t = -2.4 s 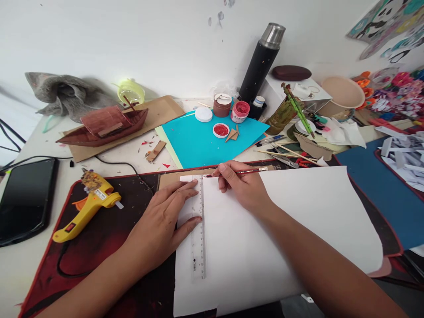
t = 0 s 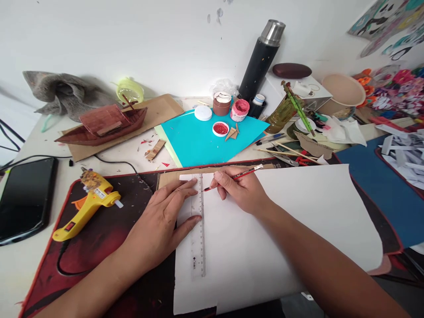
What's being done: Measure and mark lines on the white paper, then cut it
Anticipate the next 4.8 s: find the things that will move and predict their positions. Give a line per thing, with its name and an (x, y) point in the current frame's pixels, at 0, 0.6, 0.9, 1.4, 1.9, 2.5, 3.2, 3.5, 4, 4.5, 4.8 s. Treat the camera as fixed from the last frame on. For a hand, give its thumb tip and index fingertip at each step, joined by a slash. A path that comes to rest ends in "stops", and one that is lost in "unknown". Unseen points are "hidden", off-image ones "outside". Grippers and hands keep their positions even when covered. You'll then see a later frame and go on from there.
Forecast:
right hand: (214, 171)/(212, 188) (213, 175)/(214, 196) stops

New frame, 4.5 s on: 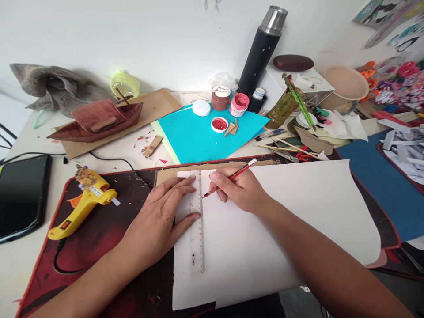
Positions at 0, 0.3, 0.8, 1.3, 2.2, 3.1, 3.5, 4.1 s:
red pencil: (229, 178) (230, 179) (229, 178) (230, 178) (229, 178) (257, 169) (255, 171) (243, 164)
left hand: (197, 214)/(196, 192) (198, 213)/(195, 192) (198, 213)/(196, 192) (197, 214)/(195, 192) (198, 213)/(196, 192) (198, 213)/(195, 191) (197, 212)/(197, 189) (193, 211)/(195, 179)
right hand: (209, 172)/(212, 195) (209, 173)/(211, 194) (209, 172)/(211, 194) (209, 173)/(211, 193) (209, 173)/(210, 194) (241, 161)/(234, 163) (243, 165)/(235, 163) (230, 157)/(226, 161)

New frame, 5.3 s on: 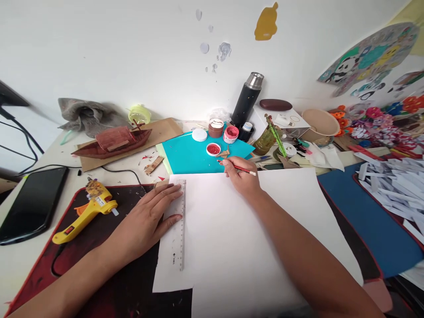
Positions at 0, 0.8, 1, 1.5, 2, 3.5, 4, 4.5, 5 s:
red pencil: (237, 168) (219, 181) (218, 178) (220, 177) (219, 176) (219, 177) (219, 177) (218, 179) (217, 182)
clear plastic ruler: (178, 224) (180, 227) (181, 223) (182, 217) (182, 216) hidden (183, 215) stops
right hand: (225, 160)/(223, 169) (208, 170)/(204, 185) (211, 165)/(206, 182) (213, 164)/(207, 182) (211, 165)/(205, 182) (210, 166)/(205, 183) (211, 166)/(204, 181) (207, 169)/(201, 184) (205, 171)/(201, 185)

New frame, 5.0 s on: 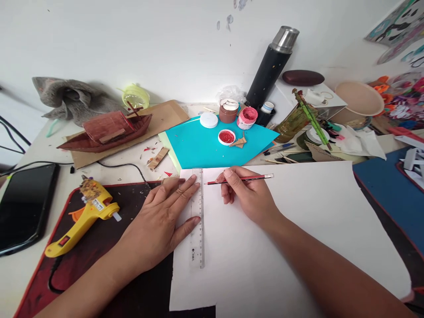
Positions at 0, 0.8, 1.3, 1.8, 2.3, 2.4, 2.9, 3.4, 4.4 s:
red pencil: (239, 179) (237, 184) (237, 185) (235, 188) stops
right hand: (225, 167)/(218, 183) (221, 171)/(219, 194) (221, 172)/(218, 194) (219, 176)/(215, 197) (219, 178)/(216, 201) (218, 178)/(216, 201) stops

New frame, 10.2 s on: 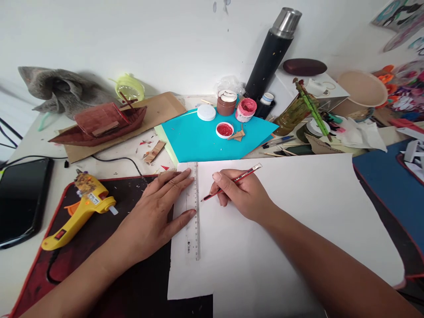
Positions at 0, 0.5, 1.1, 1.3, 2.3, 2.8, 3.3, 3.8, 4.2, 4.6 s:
red pencil: (231, 183) (231, 182) (231, 182) (233, 181) (232, 182) (231, 183) (236, 176) (243, 173) (256, 161) (254, 159)
clear plastic ruler: (192, 211) (192, 211) (192, 211) (192, 211) (192, 211) (192, 212) (193, 212) (193, 224) (200, 228) (202, 235)
left hand: (193, 211)/(197, 177) (193, 211)/(196, 178) (193, 212)/(195, 180) (194, 212)/(196, 179) (193, 212)/(195, 179) (193, 211)/(195, 178) (195, 215)/(195, 180) (189, 206)/(193, 189) (188, 207)/(194, 198) (193, 210)/(195, 206)
right hand: (212, 172)/(212, 195) (211, 173)/(212, 195) (212, 173)/(212, 195) (215, 170)/(213, 192) (214, 172)/(212, 195) (213, 172)/(213, 195) (223, 160)/(218, 185) (234, 152)/(225, 177) (251, 140)/(236, 164) (251, 139)/(234, 162)

